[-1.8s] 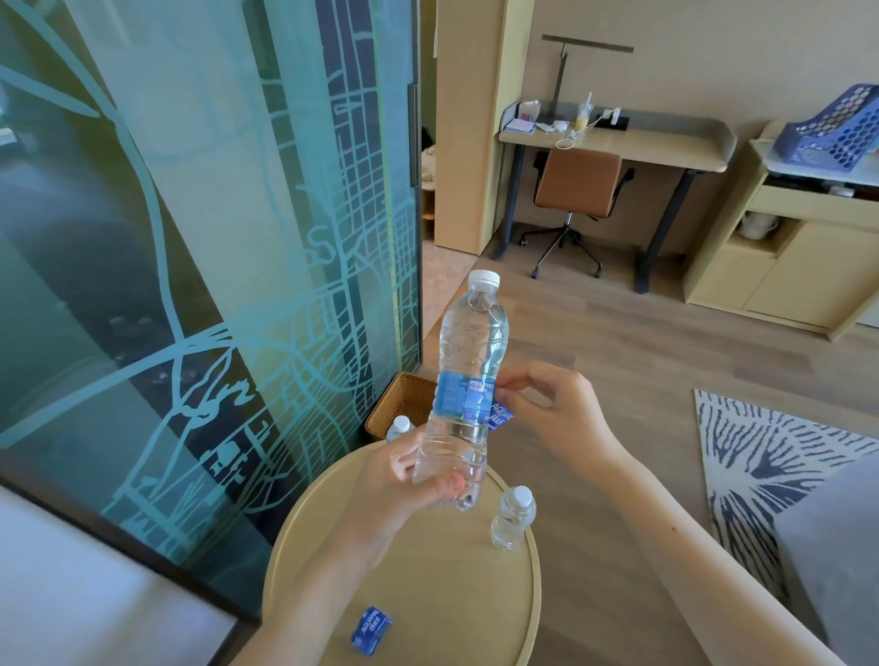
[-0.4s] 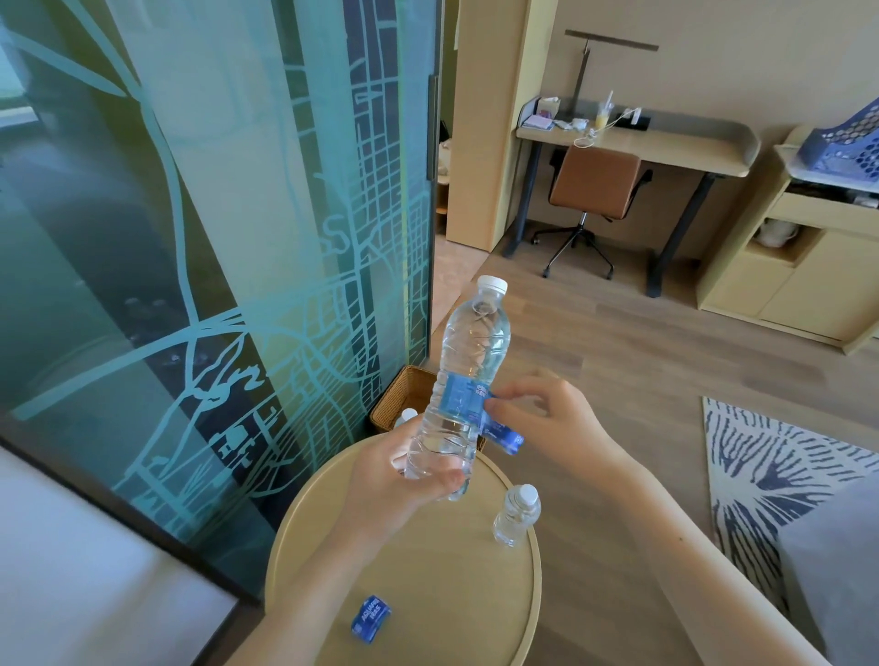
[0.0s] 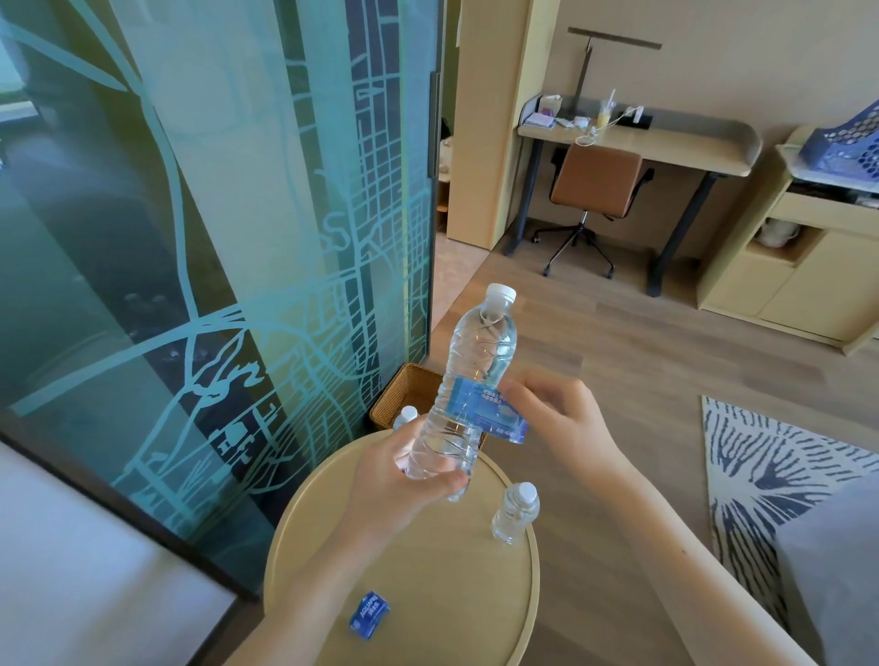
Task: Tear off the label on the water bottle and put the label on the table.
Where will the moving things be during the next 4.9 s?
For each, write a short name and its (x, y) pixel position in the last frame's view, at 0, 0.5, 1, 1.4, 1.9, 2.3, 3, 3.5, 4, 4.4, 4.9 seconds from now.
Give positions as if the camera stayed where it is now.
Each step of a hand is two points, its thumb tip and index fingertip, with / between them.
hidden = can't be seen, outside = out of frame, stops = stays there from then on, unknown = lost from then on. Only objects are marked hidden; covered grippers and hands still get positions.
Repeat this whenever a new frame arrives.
clear plastic water bottle: (467, 390) (469, 396) (455, 390) (428, 382) (356, 440) (343, 502) (396, 457) (477, 436) (493, 433) (477, 470) (472, 479)
blue bottle label: (486, 409) (484, 410) (481, 416) (483, 434) (424, 547) (403, 622) (409, 613) stops
left hand: (462, 476)/(459, 422) (469, 477)/(463, 424) (457, 469)/(455, 432) (438, 470)/(429, 424) (369, 524)/(357, 484) (351, 568)/(345, 544) (396, 523)/(387, 486) (460, 506)/(457, 457) (458, 482)/(445, 445) (427, 482)/(416, 463) (404, 539)/(397, 517)
right hand: (502, 385)/(515, 418) (492, 406)/(493, 415) (485, 411)/(492, 418) (505, 409)/(501, 416) (432, 540)/(432, 533) (413, 615)/(410, 604) (426, 418)/(430, 399) (490, 401)/(488, 389) (491, 417)/(511, 395) (463, 471)/(473, 436) (457, 482)/(471, 452)

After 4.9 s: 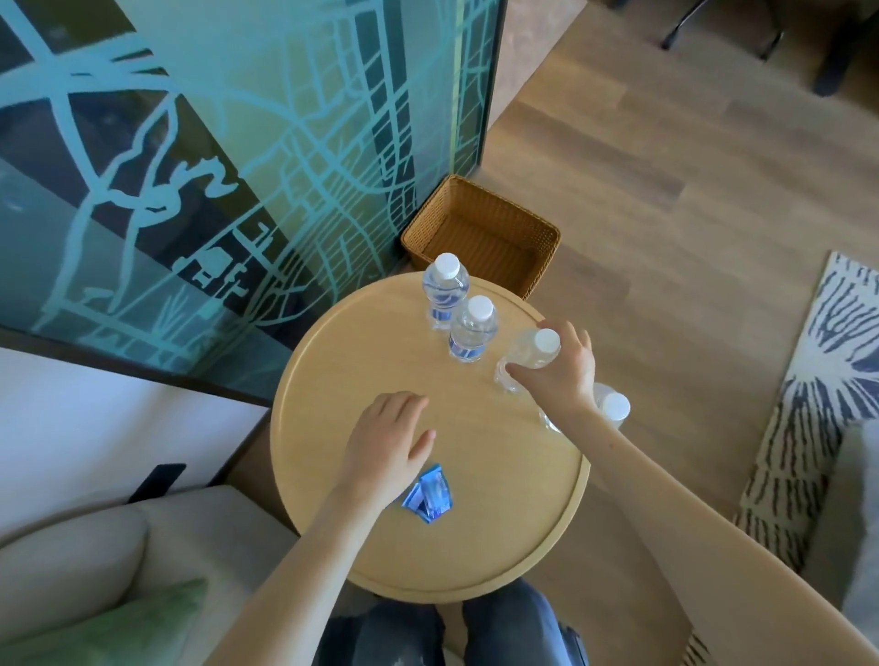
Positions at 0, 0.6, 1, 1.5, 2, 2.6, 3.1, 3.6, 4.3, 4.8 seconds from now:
clear plastic water bottle: (471, 330) (471, 330) (466, 329) (463, 339) (453, 368) (561, 281) (606, 205) (606, 253) (638, 306) (649, 326)
blue bottle label: (466, 349) (466, 349) (461, 345) (458, 353) (448, 389) (519, 336) (571, 242) (569, 278) (590, 318) (594, 341)
left hand: (427, 435)/(420, 405) (413, 481)/(402, 450) (403, 465)/(394, 437) (397, 478)/(390, 449) (441, 457)/(397, 350) (536, 464)/(517, 383) (644, 473)/(643, 370) (650, 500)/(642, 409) (665, 546)/(652, 465) (673, 594)/(626, 457)
right hand: (508, 369)/(535, 331) (492, 335)/(535, 289) (473, 320)/(488, 297) (470, 332)/(487, 312) (462, 310)/(498, 286) unknown

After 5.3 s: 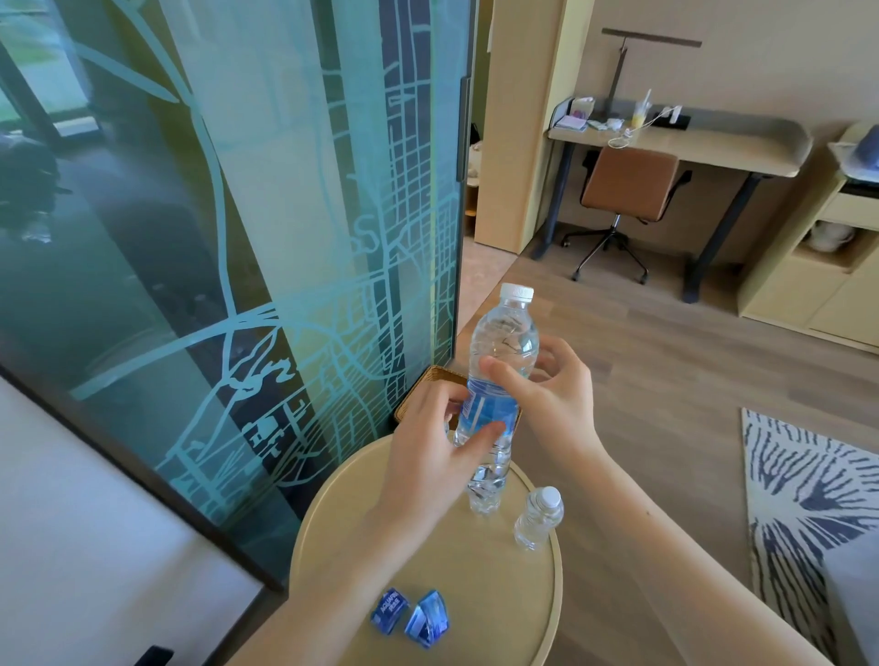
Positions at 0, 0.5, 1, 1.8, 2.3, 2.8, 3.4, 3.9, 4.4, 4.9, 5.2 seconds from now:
clear plastic water bottle: (496, 387) (500, 393) (503, 398) (496, 398) (490, 400) (487, 401) (486, 404) (484, 394) (484, 388) (462, 384) (458, 389)
blue bottle label: (490, 409) (493, 412) (495, 414) (467, 403) (456, 396) (455, 396) (453, 398) (493, 419) stops
left hand: (500, 425)/(475, 402) (485, 420)/(472, 410) (472, 410)/(474, 401) (431, 396)/(441, 392) (413, 387)/(421, 384) (413, 383)/(418, 381) (418, 392)/(413, 383) (479, 469)/(450, 421) (499, 475)/(482, 421) (482, 472)/(473, 434) (470, 471)/(465, 435)
right hand: (482, 365)/(509, 345) (482, 363)/(516, 348) (485, 365)/(518, 350) (497, 362)/(499, 347) (494, 367)/(497, 353) (492, 370)/(492, 351) (494, 368)/(491, 356) (490, 360)/(489, 352) (488, 355)/(488, 350) (481, 392)/(472, 368) (488, 404)/(490, 404)

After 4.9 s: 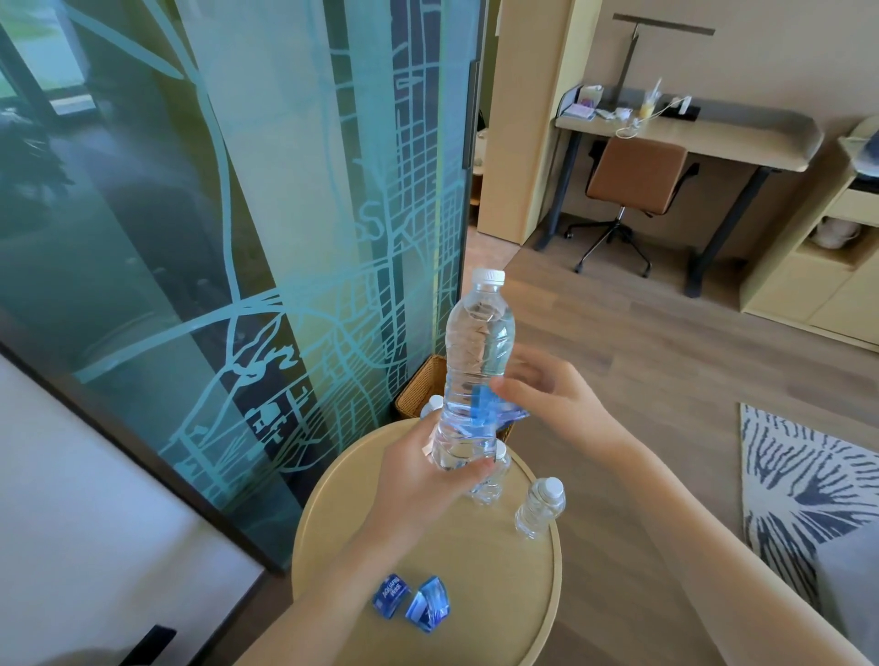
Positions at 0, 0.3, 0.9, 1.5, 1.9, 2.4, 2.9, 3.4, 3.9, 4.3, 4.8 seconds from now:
clear plastic water bottle: (472, 373) (468, 379) (464, 380) (462, 382) (462, 382) (461, 386) (450, 394) (424, 393) (437, 401) (424, 429) (401, 477)
blue bottle label: (494, 408) (497, 409) (499, 412) (494, 430) (493, 435) (494, 445) (497, 438) (506, 457) (496, 482) (474, 563) (472, 615)
left hand: (492, 462)/(482, 425) (478, 461)/(474, 425) (478, 453)/(475, 425) (475, 455)/(470, 428) (476, 452)/(468, 421) (473, 456)/(466, 426) (466, 461)/(463, 443) (447, 459)/(440, 432) (442, 478)/(438, 444) (431, 501)/(428, 477) (413, 539)/(410, 520)
right hand: (492, 382)/(483, 358) (498, 395)/(501, 395) (501, 402)/(496, 407) (488, 416)/(485, 420) (486, 422)/(483, 422) (486, 427)/(483, 427) (502, 420)/(498, 423) (504, 425)/(502, 430) (500, 470)/(497, 460) (483, 559)/(480, 542) (477, 610)/(477, 587)

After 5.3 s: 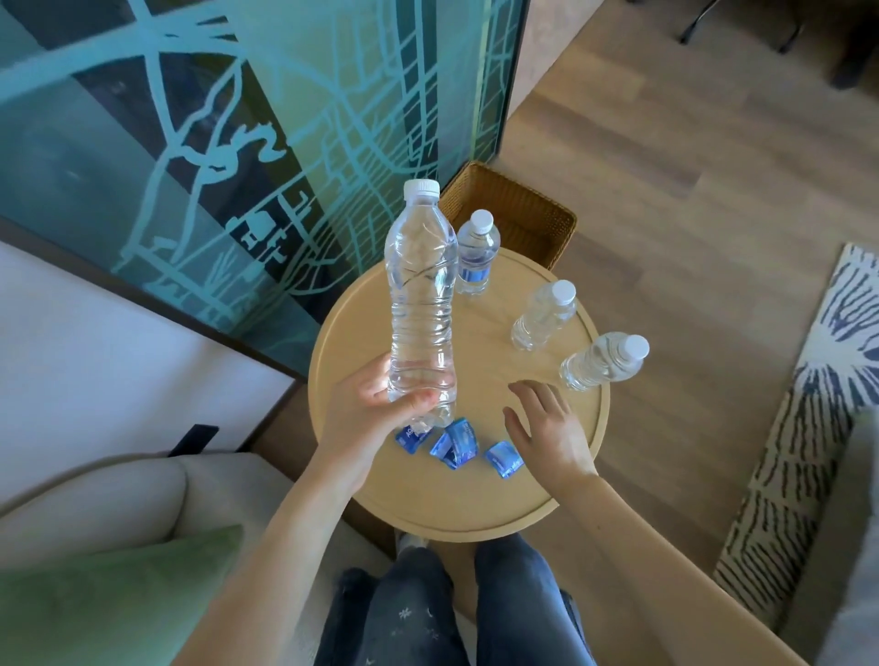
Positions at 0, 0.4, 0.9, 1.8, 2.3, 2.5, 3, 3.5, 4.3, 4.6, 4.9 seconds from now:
clear plastic water bottle: (422, 302) (415, 261) (424, 241) (536, 179) (529, 203) (487, 266) (431, 342) (406, 281) (391, 267) stops
left hand: (436, 392)/(432, 364) (429, 377)/(426, 332) (433, 360)/(421, 294) (502, 343)/(500, 242) (443, 330)/(424, 289) (425, 363)/(413, 338) (404, 418)/(390, 398) (389, 384)/(379, 367) (383, 383)/(374, 373) (387, 380)/(379, 369) (397, 377)/(390, 364)
right hand: (513, 418)/(517, 395) (516, 330)/(521, 299) (489, 294)/(492, 257) (529, 104)/(552, 38) (487, 212)/(534, 98) (451, 291)/(488, 195) (421, 363)/(446, 311) (399, 298)/(421, 260) (383, 273)/(406, 241) (386, 284)/(411, 237) (430, 297)/(454, 269)

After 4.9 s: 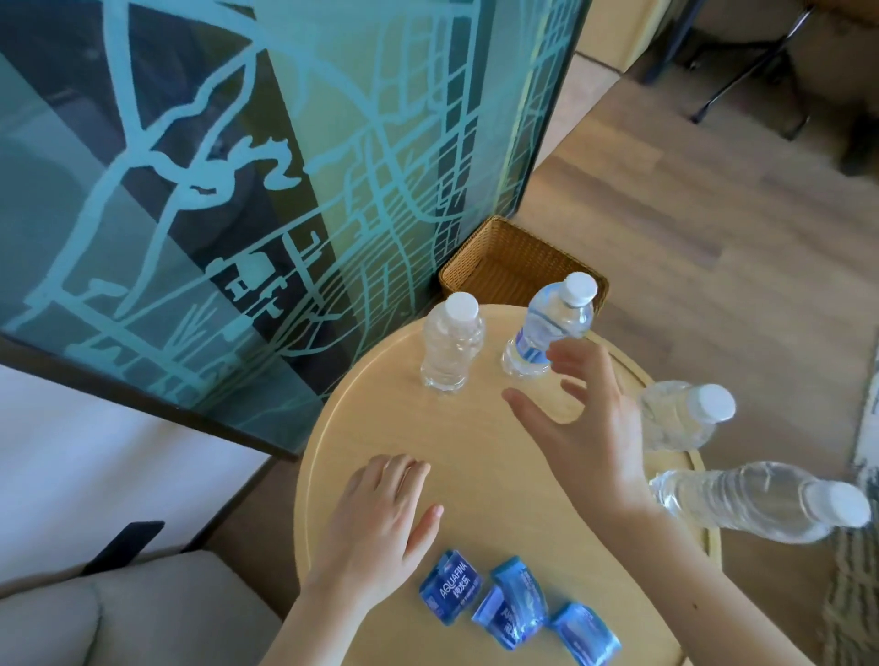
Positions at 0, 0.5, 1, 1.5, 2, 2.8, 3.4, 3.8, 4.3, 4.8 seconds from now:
water bottle with blue label: (549, 325) (552, 327) (555, 371) (803, 571) hidden hidden hidden hidden hidden hidden
left hand: (435, 504)/(421, 475) (462, 514)/(444, 489) (457, 526)/(437, 500) (567, 607)/(500, 497) unknown
right hand: (505, 394)/(549, 356) (519, 343)/(589, 291) (530, 372)/(574, 341) (743, 606)/(831, 454) unknown

